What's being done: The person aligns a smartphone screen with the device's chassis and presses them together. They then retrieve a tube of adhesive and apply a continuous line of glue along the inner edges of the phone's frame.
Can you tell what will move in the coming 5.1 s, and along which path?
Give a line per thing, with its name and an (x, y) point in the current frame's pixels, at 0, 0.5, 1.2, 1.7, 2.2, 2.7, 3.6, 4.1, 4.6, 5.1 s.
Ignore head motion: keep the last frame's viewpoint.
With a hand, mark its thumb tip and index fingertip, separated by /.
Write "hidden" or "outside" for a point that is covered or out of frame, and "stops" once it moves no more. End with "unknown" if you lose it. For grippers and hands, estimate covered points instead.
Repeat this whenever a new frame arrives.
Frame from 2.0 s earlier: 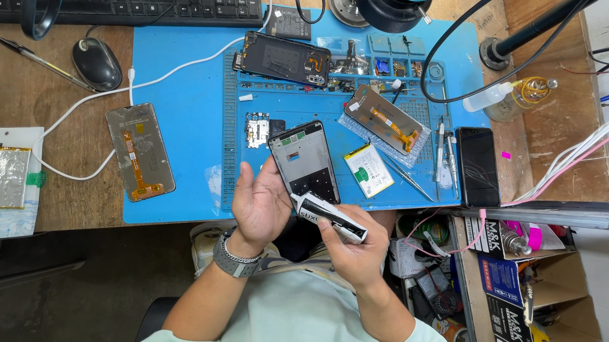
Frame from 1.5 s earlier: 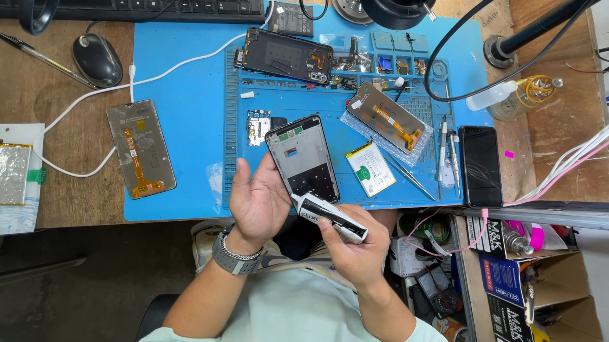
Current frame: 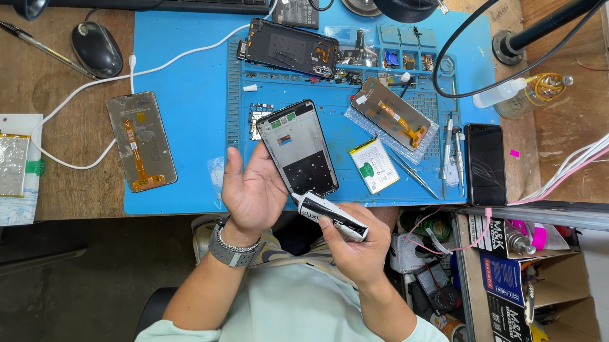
gray and black phone chassis frame: (298, 150) (294, 146) (290, 143) (287, 140) (284, 139) stops
left hand: (230, 149)/(290, 124) (225, 146)/(286, 117) (219, 144)/(280, 112) (215, 142)/(278, 108) (212, 141)/(274, 108) stops

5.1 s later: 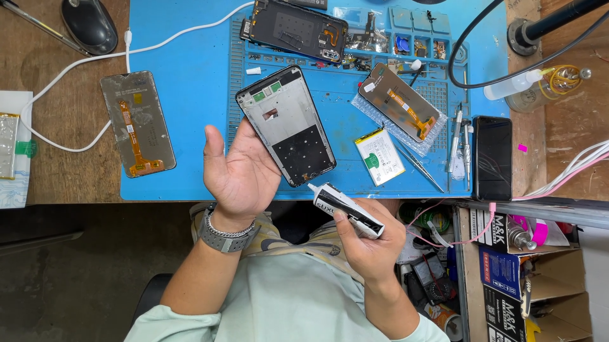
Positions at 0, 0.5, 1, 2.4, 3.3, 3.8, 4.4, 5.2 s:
gray and black phone chassis frame: (285, 125) (286, 126) (292, 138) (318, 163) stops
black and white glue tube: (347, 211) (349, 211) (383, 211) (395, 221) (385, 218) (378, 235) stops
small white glue cap: (253, 71) (253, 71) (253, 71) (253, 71) (297, 162) (326, 231) (330, 229) (326, 224)
left hand: (208, 128)/(275, 93) (209, 128)/(274, 90) (236, 118)/(289, 100) (265, 127)/(240, 140) (307, 171)/(304, 151) (329, 236)/(329, 227) (333, 233)/(331, 226) (333, 227)/(329, 223)
right hand: (339, 213)/(342, 206) (339, 213)/(343, 205) (380, 222)/(384, 203) (397, 229)/(383, 215) (387, 227)/(377, 209) (384, 243)/(368, 220) (387, 242)/(373, 219) (385, 250)/(379, 222)

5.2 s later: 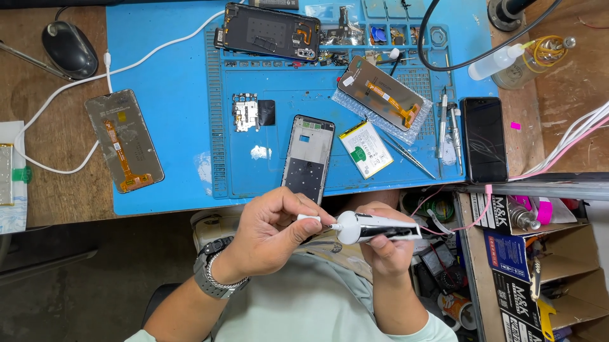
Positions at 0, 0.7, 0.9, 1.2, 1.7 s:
black and white glue tube: (375, 229) (367, 225) (363, 224) (350, 210) (335, 205)
small white glue cap: (309, 220) (321, 211) hidden hidden hidden
left hand: (318, 223)/(315, 220) (322, 227)/(322, 182) (320, 216)/(322, 222) (313, 219)/(320, 203) (294, 215)/(301, 217)
right hand: (378, 242)/(372, 214) (361, 232)/(361, 211) (356, 232)/(355, 212) (344, 211)/(342, 200) (508, 134)/(534, 114)

